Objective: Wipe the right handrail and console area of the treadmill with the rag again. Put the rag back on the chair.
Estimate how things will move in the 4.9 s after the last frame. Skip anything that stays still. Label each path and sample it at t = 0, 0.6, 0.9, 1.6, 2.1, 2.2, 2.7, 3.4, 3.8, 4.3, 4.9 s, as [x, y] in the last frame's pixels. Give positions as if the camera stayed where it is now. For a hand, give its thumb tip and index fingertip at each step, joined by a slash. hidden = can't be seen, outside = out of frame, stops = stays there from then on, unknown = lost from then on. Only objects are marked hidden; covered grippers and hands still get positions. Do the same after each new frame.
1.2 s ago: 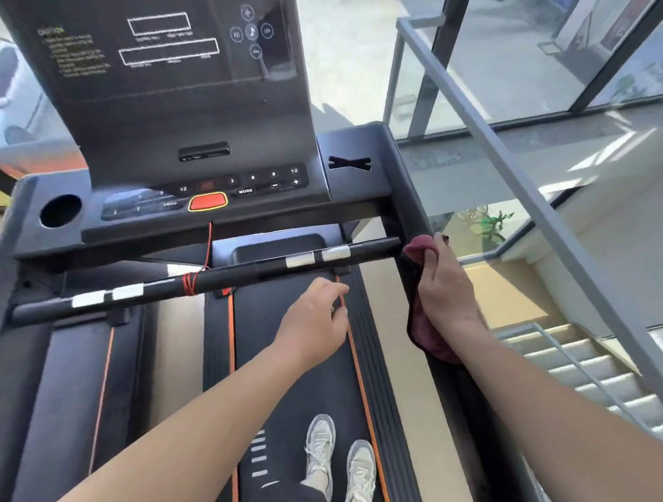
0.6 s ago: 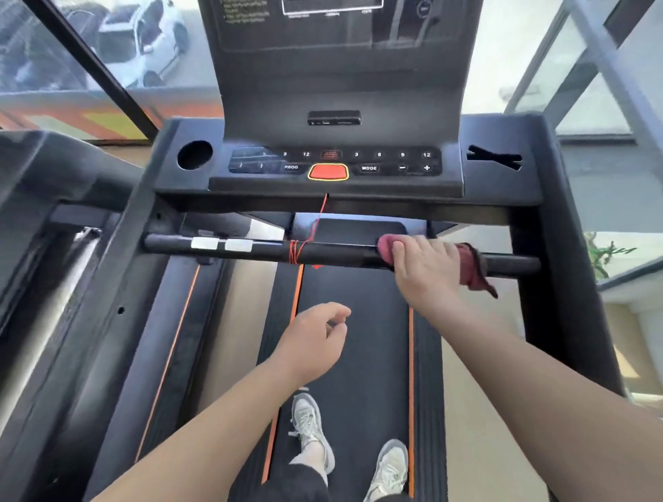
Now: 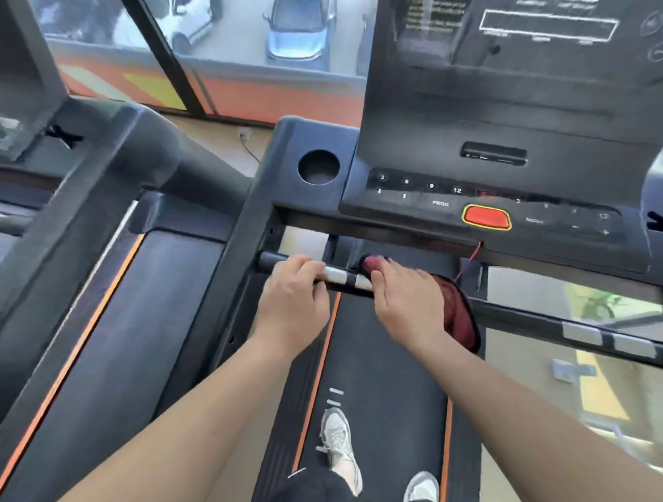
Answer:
maroon and gray rag: [448, 305] [343, 285] [392, 292] [552, 405] outside hidden hidden hidden hidden hidden hidden
left hand: [316, 287]/[321, 274] [248, 282]/[262, 266] [252, 293]/[267, 282] [550, 421]/[544, 399] outside unknown
right hand: [379, 271]/[375, 264] [351, 265]/[357, 273] [327, 258]/[335, 274] [573, 389]/[534, 411] outside outside unknown

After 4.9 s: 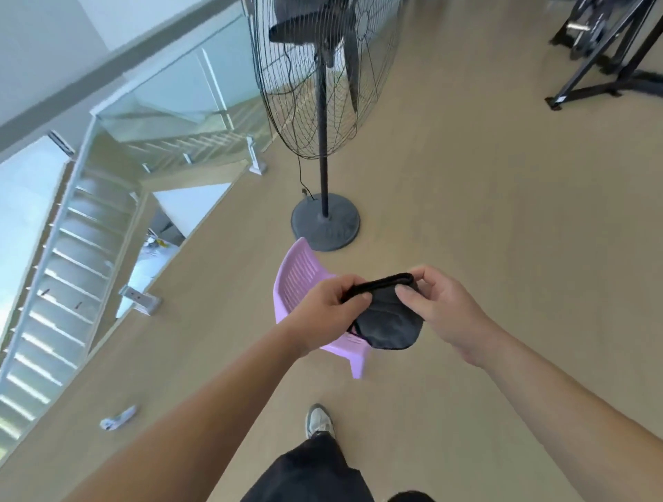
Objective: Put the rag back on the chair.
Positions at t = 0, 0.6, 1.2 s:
maroon and gray rag: [385, 314] [371, 282] [344, 307]
left hand: [363, 299]/[369, 301] [357, 284]/[362, 281] [330, 308]/[333, 305]
right hand: [400, 290]/[397, 291] [370, 261]/[370, 262] [339, 290]/[340, 291]

